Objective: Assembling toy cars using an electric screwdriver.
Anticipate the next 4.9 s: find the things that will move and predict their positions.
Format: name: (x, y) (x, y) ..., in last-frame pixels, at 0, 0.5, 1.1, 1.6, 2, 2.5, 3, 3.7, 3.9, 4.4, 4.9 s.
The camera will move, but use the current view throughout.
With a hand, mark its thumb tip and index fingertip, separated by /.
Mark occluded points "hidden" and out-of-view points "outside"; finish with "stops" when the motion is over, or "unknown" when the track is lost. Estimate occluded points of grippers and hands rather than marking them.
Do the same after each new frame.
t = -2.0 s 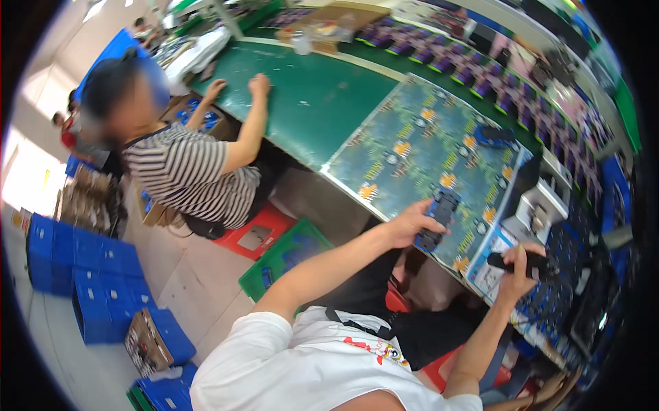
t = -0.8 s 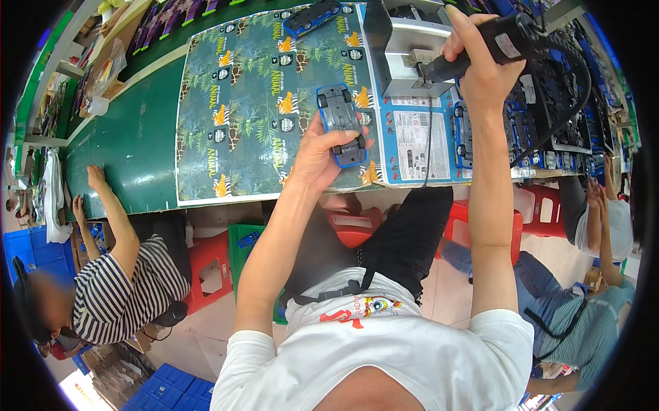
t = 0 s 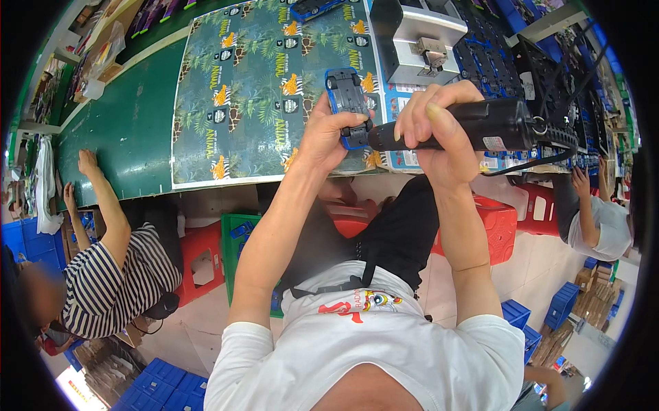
black electric screwdriver: (458, 127) (434, 142) (470, 168) (471, 128) (462, 117) (465, 122) (472, 128) (475, 137) (475, 143) (541, 205) (556, 206)
blue toy car with black underside: (349, 108) (310, 100) (348, 136) (325, 144) (337, 180) (335, 158) (344, 140) (137, 121) (83, 144) (103, 146) (103, 146)
left hand: (362, 118)/(352, 88) (366, 117)/(359, 91) (353, 105)/(356, 94) (320, 90)/(357, 94) (337, 91)/(368, 95) (328, 92)/(366, 94) (312, 85)/(366, 92) (225, 148)/(190, 93) (266, 143)/(237, 106) (452, 136)/(441, 108) (474, 131)/(463, 110)
right hand: (436, 111)/(432, 111) (395, 152)/(413, 138) (450, 189)/(441, 154) (449, 115)/(457, 111) (451, 97)/(455, 95) (453, 106)/(458, 103) (454, 115)/(459, 110) (467, 125)/(470, 119) (474, 134)/(475, 128) (547, 210)/(543, 192) (552, 211)/(550, 192)

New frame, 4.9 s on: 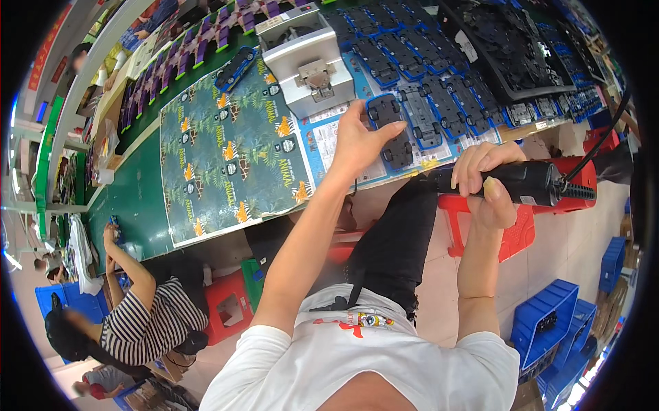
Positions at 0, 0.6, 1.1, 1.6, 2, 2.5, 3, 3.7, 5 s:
black electric screwdriver: (499, 181) (382, 72) (300, 40) (305, 115) (291, 123) (280, 132) (304, 127) (323, 35) (374, 78)
blue toy car with black underside: (389, 132) (287, 170) (290, 170) (295, 175) (298, 176) (297, 179) (296, 179) (276, 166) (288, 161)
left hand: (402, 128)/(386, 110) (285, 147)/(296, 144) (293, 147)/(301, 140) (302, 153)/(306, 146) (306, 154)/(309, 145) (307, 158)/(311, 151) (304, 157)/(307, 149) (285, 160)/(284, 142) (300, 154)/(296, 141)
right hand: (490, 190)/(486, 165) (356, 46)/(365, 44) (265, 29)/(279, 42) (289, 97)/(297, 88) (265, 120)/(279, 106) (251, 151)/(268, 135) (267, 147)/(281, 130) (288, 26)/(300, 33) (400, 39)/(392, 51)

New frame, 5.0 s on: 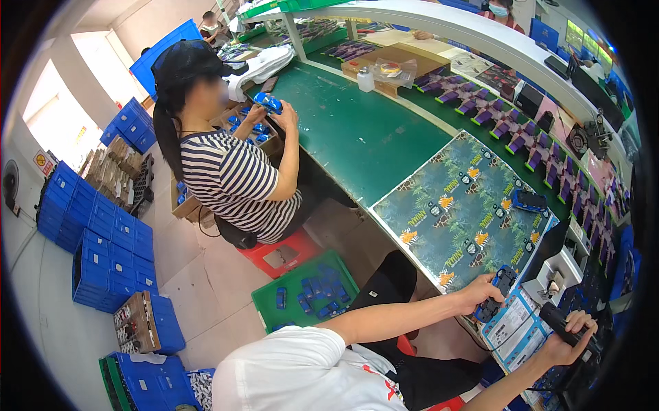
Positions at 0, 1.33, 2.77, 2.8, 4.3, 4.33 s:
black electric screwdriver: (568, 329) (550, 343) (524, 337) (524, 337) (515, 345) (516, 345)
blue toy car with black underside: (494, 294) (515, 287) (516, 290) (516, 291) (516, 297) (516, 297)
right hand: (589, 331)/(583, 330) (570, 353)/(569, 339) (504, 339)/(515, 328) (503, 339)/(514, 328) (486, 349)/(500, 340) (488, 349)/(501, 340)

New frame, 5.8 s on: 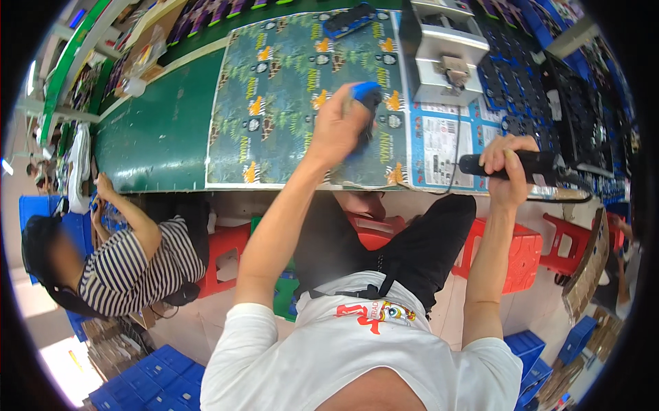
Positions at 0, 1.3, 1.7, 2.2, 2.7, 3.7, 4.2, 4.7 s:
black electric screwdriver: (510, 166) (571, 250) (582, 250) (542, 192) (495, 158) (505, 121) stops
blue toy car with black underside: (360, 118) (115, 146) (115, 146) (115, 146) (115, 146) (115, 146) hidden hidden
blue toy car with black underside: (515, 147) (515, 147) (506, 159) (401, 162) (375, 161) (420, 207) (419, 211) (413, 217)
left hand: (360, 109)/(374, 95) (513, 145)/(487, 124) (512, 156)/(500, 139) (401, 123)/(416, 140) (384, 141)/(391, 144) (432, 208)/(429, 189) (431, 211)/(428, 192) (421, 210)/(424, 189)
right hand: (510, 156)/(509, 150) (566, 254)/(567, 234) (573, 251)/(576, 234) (552, 188)/(549, 178) (505, 143)/(504, 137) (436, 198)/(442, 189) (419, 199)/(431, 181) (417, 207)/(428, 180)

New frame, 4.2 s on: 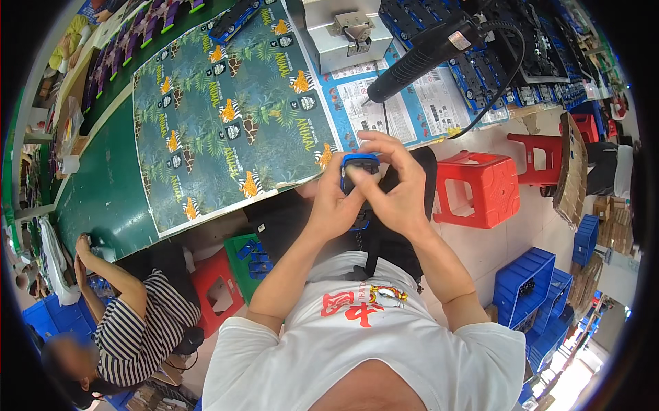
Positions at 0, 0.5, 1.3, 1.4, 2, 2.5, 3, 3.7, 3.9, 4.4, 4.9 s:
blue toy car with black underside: (360, 187) (356, 195) (361, 197) (360, 197) (370, 196) (351, 185) (338, 167) (329, 167) (331, 164) (334, 170) (305, 139)
left hand: (376, 180)/(366, 161) (364, 184)/(361, 160) (372, 191)/(366, 172) (373, 192)/(367, 172) (383, 198)/(375, 174) (359, 169)/(353, 154) (339, 145)/(332, 133) (338, 149)/(335, 136) (347, 161)/(334, 139) (351, 172)/(339, 152) (299, 107)/(305, 107)
right hand: (356, 174)/(362, 151) (357, 183)/(360, 150) (372, 191)/(375, 173) (372, 191)/(375, 172) (369, 186)/(369, 167) (383, 162)/(368, 146) (356, 195)/(354, 179) (408, 133)/(408, 112) (339, 162)/(336, 125) (335, 167)/(328, 139) (414, 28)/(408, 17)

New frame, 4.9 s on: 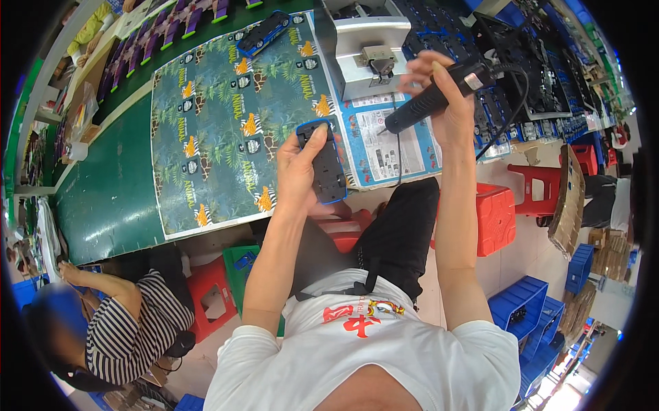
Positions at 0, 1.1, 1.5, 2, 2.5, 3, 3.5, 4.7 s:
black electric screwdriver: (441, 96) (446, 85) (406, 104) (401, 124) (428, 125) (455, 133) (437, 130) (471, 114)
blue toy car with black underside: (323, 161) (333, 157) (332, 158) (335, 161) (330, 155) (329, 158) (328, 154) (311, 144)
left hand: (321, 131)/(326, 131) (338, 130)/(339, 128) (340, 130)/(342, 126) (345, 136)/(347, 128) (341, 130)/(343, 125) (335, 130)/(338, 126) (337, 125)/(338, 119) (309, 134)/(307, 118)
right hand: (436, 70)/(430, 57) (456, 52)/(439, 61) (384, 85)/(385, 91) (335, 134)/(360, 119) (389, 135)/(388, 105) (447, 121)/(449, 117) (440, 113)/(442, 116) (471, 93)/(471, 91)

